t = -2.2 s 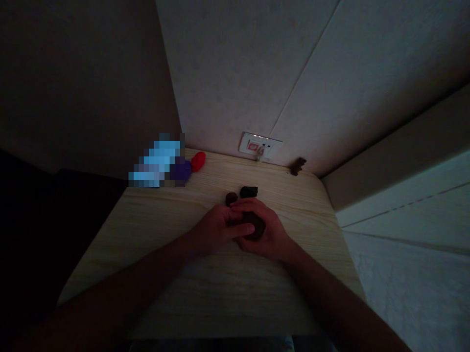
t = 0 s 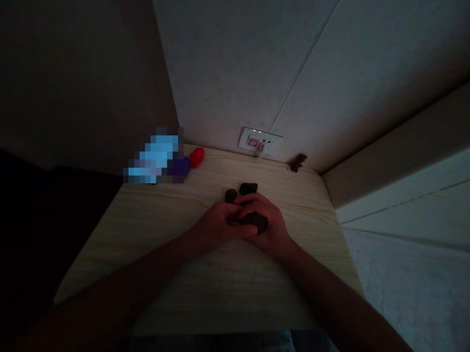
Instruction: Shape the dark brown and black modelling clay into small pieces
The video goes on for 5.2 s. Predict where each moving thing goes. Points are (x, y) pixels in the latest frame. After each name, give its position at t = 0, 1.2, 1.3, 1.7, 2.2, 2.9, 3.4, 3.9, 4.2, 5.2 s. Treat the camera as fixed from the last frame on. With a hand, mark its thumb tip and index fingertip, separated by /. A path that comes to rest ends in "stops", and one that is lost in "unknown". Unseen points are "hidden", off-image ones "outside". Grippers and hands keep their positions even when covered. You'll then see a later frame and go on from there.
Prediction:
large dark brown clay lump: (256, 223) (254, 225) (254, 223) (254, 220) (250, 221) (250, 220) (249, 226) (250, 223) (249, 224) (247, 228)
right hand: (234, 232)/(239, 222) (235, 238)/(242, 224) (235, 235)/(240, 220) (234, 231)/(241, 219) (233, 235)/(239, 221) (230, 234)/(236, 216) (230, 242)/(236, 227) (233, 239)/(239, 222) (233, 240)/(235, 222) (229, 237)/(236, 225)

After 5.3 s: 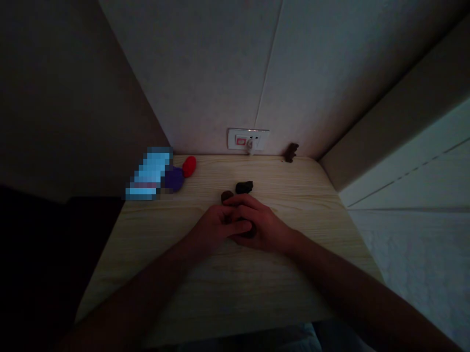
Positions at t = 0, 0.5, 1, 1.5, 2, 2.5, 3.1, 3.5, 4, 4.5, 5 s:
right hand: (231, 238)/(230, 225) (233, 235)/(234, 217) (230, 252)/(229, 226) (232, 250)/(233, 229) (234, 242)/(232, 223) (235, 238)/(238, 224) (234, 252)/(233, 231) (235, 247)/(233, 226) (233, 244)/(238, 229) (230, 251)/(234, 233) (233, 249)/(235, 229)

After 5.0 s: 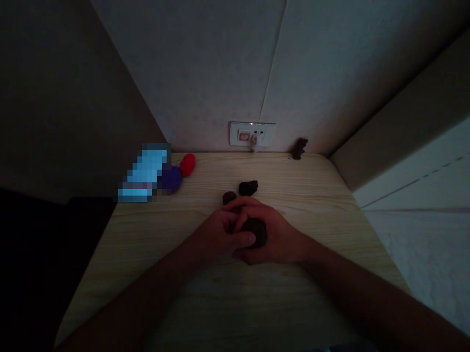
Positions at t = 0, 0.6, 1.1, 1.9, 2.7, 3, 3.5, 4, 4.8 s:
large dark brown clay lump: (254, 233) (252, 211) (256, 191) (246, 202) (247, 201) (247, 199) (247, 199) (247, 195) (252, 201)
left hand: (256, 241)/(252, 240) (259, 214)/(255, 213) (253, 196)/(247, 197) (247, 204)/(246, 199) (249, 203)/(247, 201) (251, 203)/(247, 202) (250, 205)/(248, 203) (248, 196)/(249, 191) (253, 207)/(252, 192)
right hand: (237, 259)/(240, 236) (233, 229)/(236, 213) (234, 197)/(242, 188) (230, 222)/(223, 199) (231, 220)/(228, 203) (231, 213)/(233, 200) (230, 211)/(231, 202) (232, 213)/(227, 185) (253, 219)/(252, 188)

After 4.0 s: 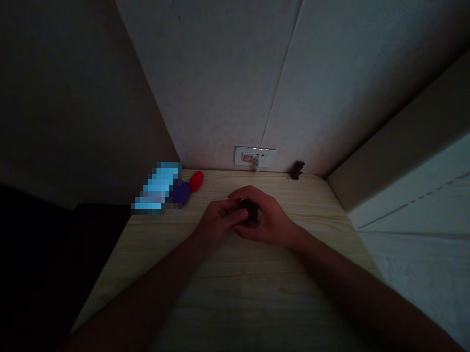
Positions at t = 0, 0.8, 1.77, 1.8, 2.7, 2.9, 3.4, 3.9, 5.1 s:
large dark brown clay lump: (248, 212) (252, 217) (257, 224) (257, 224) (259, 231) (264, 235) stops
left hand: (249, 213)/(250, 208) (253, 223)/(253, 209) (260, 234)/(254, 212) (260, 234)/(254, 212) (262, 235)/(264, 226) (264, 241)/(265, 229) (264, 250)/(268, 235) (267, 252)/(261, 243) (270, 246)/(260, 246)
right hand: (235, 228)/(231, 203) (253, 235)/(253, 206) (251, 239)/(250, 210) (251, 239)/(250, 211) (246, 253)/(248, 218) (247, 247)/(252, 226) (244, 264)/(236, 228) (248, 257)/(250, 237) (248, 248)/(252, 237)

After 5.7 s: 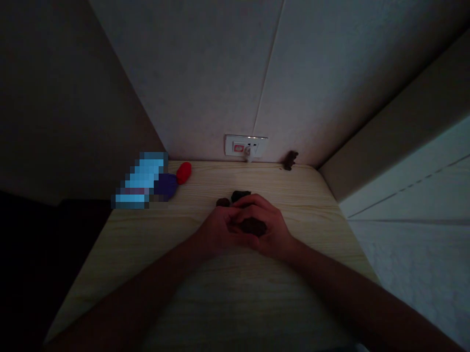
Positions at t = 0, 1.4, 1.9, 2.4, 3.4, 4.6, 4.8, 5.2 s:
left hand: (260, 242)/(254, 229) (256, 238)/(252, 230) (257, 237)/(253, 230) (254, 237)/(254, 228) (253, 229)/(253, 226) (255, 225)/(253, 219) (257, 234)/(252, 228) (259, 234)/(254, 236)
right hand: (235, 236)/(237, 225) (235, 243)/(239, 228) (236, 251)/(232, 228) (237, 244)/(237, 230) (239, 240)/(242, 227) (240, 238)/(244, 218) (235, 253)/(238, 228) (235, 246)/(243, 232)

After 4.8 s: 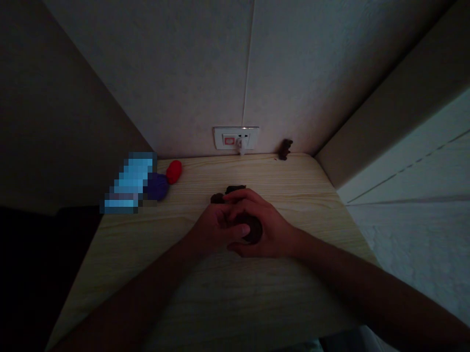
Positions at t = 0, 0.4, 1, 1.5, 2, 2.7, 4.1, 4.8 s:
large dark brown clay lump: (249, 230) (251, 226) (251, 229) (249, 233) (248, 230) (249, 230) (251, 240) (251, 234)
left hand: (252, 229)/(247, 224) (254, 229)/(250, 231) (254, 237)/(248, 235) (251, 241)/(245, 237) (250, 243)/(247, 237) (253, 241)/(248, 231) (259, 252)/(255, 238) (258, 241)/(253, 236)
right hand: (231, 250)/(232, 225) (231, 244)/(238, 229) (232, 249)/(233, 234) (231, 253)/(225, 232) (233, 255)/(231, 232) (235, 251)/(235, 229) (237, 250)/(234, 240) (240, 249)/(235, 232)

